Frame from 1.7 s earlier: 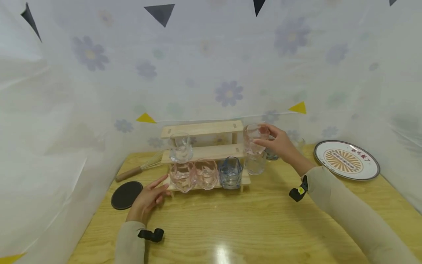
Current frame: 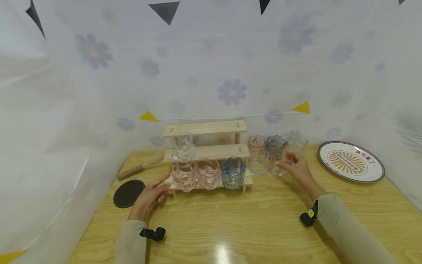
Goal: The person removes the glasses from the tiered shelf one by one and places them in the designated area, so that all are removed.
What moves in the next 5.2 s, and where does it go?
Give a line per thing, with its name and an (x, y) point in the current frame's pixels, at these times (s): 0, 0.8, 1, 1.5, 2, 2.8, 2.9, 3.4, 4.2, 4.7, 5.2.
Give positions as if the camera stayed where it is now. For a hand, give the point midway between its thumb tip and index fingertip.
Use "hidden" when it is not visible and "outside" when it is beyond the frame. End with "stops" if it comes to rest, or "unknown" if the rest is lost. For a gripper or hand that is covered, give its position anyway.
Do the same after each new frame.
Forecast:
clear faceted glass: (183, 147) (183, 147) (183, 147) (183, 147) (183, 147) (183, 147) (183, 147) (183, 147) (184, 148) (183, 143) (196, 138)
right hand: (283, 157) (284, 157) (289, 152) (290, 139) (260, 133) (206, 141) (201, 141) (186, 139) (183, 138) (184, 135) (198, 128)

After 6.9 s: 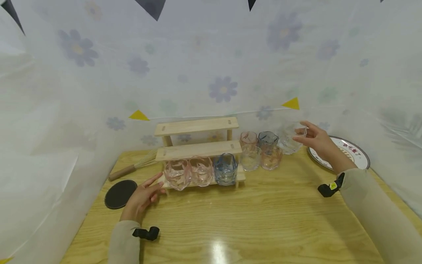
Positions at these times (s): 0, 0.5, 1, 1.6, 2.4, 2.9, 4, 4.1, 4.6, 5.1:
clear faceted glass: (293, 136) (298, 151) (295, 158) stops
right hand: (300, 128) (308, 142) (303, 150) (302, 151) (302, 151) (307, 150) (251, 157) (245, 159) (228, 163) (228, 162)

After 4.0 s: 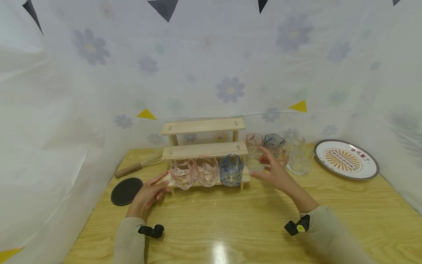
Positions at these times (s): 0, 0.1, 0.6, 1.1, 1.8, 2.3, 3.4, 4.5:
blue faceted glass: (231, 170) (231, 170) (232, 170) (232, 170) (258, 173) (267, 176) (262, 176) (262, 176)
right hand: (257, 159) (251, 160) (234, 164) (233, 163) (261, 165) (269, 168) (265, 168) (265, 157)

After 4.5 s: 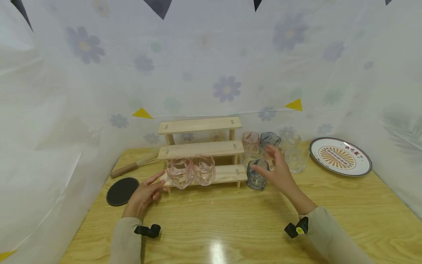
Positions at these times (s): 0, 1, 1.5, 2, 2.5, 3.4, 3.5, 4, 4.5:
pink faceted glass: (204, 170) (203, 170) (204, 171) (205, 171) (219, 170) (279, 163) (286, 165) (285, 173) (282, 175)
right hand: (261, 155) (205, 162) (202, 162) (203, 163) (218, 162) (283, 154) (287, 155) (286, 163) (282, 166)

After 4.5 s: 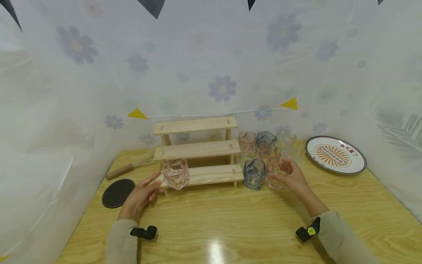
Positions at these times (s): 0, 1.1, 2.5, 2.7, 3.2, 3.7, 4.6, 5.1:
pink faceted glass: (175, 174) (175, 174) (175, 174) (175, 174) (175, 174) (175, 172) (178, 173) (192, 176)
right hand: (278, 166) (279, 165) (233, 164) (214, 167) (186, 167) (178, 164) (177, 166) (193, 170)

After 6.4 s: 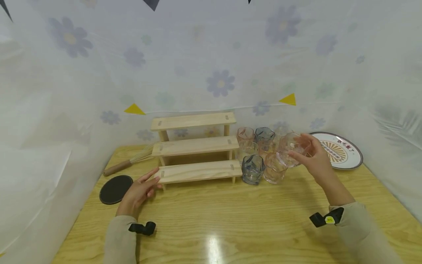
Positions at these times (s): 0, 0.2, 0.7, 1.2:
pink faceted glass: (291, 150) (304, 150) (313, 159) (301, 168)
right hand: (295, 142) (308, 143) (317, 152) (304, 163)

